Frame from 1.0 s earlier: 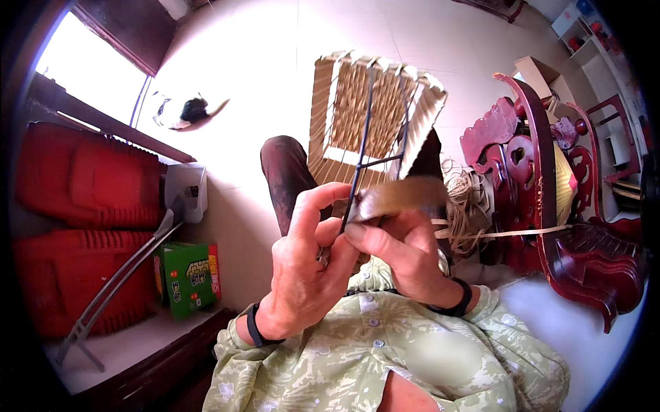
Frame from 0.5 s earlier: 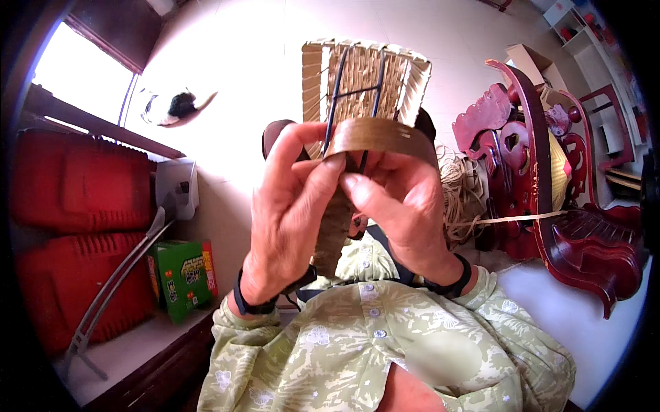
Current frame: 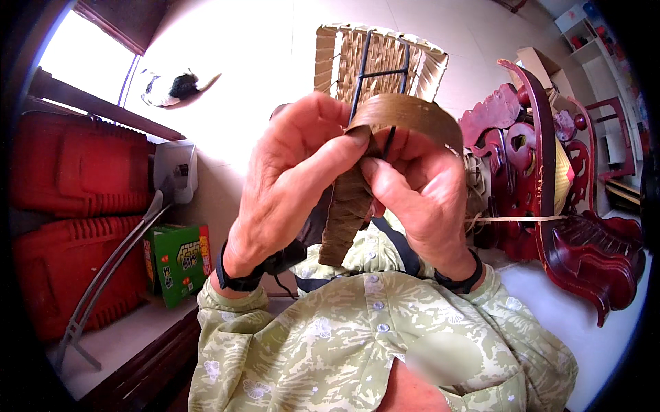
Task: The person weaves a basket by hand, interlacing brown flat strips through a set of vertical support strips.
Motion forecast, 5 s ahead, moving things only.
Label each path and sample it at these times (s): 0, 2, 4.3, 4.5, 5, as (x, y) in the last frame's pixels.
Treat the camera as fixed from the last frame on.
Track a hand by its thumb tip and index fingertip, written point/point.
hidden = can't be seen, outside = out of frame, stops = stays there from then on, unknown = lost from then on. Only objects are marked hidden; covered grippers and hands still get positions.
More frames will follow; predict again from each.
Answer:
woven basket with black wire handle: (371, 113) (355, 123) (383, 130) (385, 121) (390, 98)
wide brown flat weaving strip: (407, 112) (261, 116) (351, 101) (357, 85) (350, 77)
left hand: (357, 134)/(357, 125) (145, 185)/(153, 181) (358, 133)/(352, 114) (364, 124)/(362, 110) (368, 126)/(370, 133)
right hand: (373, 162)/(365, 147) (359, 144)/(371, 149) (406, 112)/(406, 84) (400, 109)/(404, 71) (395, 118)/(364, 110)

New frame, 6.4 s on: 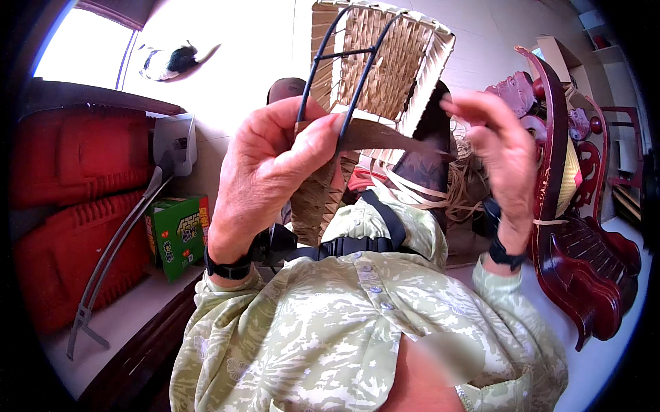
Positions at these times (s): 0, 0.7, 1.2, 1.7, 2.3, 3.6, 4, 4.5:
woven basket with black wire handle: (361, 103) (344, 113) (347, 112) (340, 92) (342, 79) (338, 82) (328, 86) (340, 84)
wide brown flat weaving strip: (384, 137) (364, 157) (332, 137) (377, 50) (388, 57) (222, 85) (208, 88) (226, 84)
left hand: (334, 119)/(345, 129) (320, 185)/(332, 120) (280, 104)/(302, 87) (304, 61)/(299, 50) (289, 40)/(331, 48) (84, 188)/(80, 186) (105, 179)/(109, 172) (270, 77)/(285, 99)
right hand: (467, 126)/(458, 103) (376, 148)/(386, 201) (331, 257)/(341, 250) (324, 99)/(319, 93) (319, 96)/(322, 101) (325, 106)/(340, 121) (323, 106)/(342, 115) (317, 105)/(338, 118)

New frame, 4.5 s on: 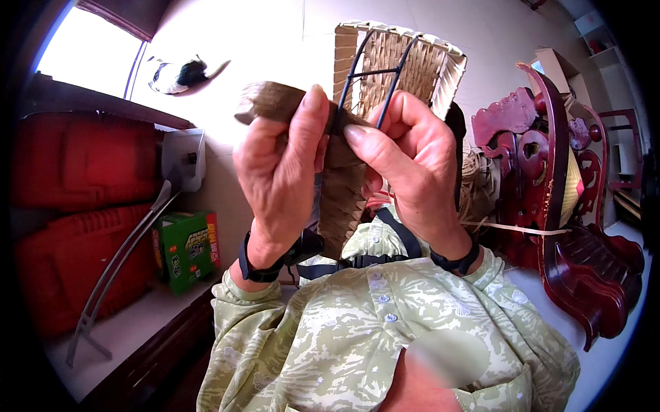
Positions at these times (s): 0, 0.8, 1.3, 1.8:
woven basket with black wire handle: (379, 108) (384, 133) (397, 122) (395, 116)
wide brown flat weaving strip: (270, 100) (349, 62) (377, 39) (372, 45)
left hand: (315, 97)/(327, 119) (344, 146)/(356, 109) (364, 95)/(359, 95) (366, 102)/(369, 106)
right hand: (359, 126)/(376, 140) (362, 125)/(371, 101) (415, 89)/(400, 63) (444, 81)/(419, 89)

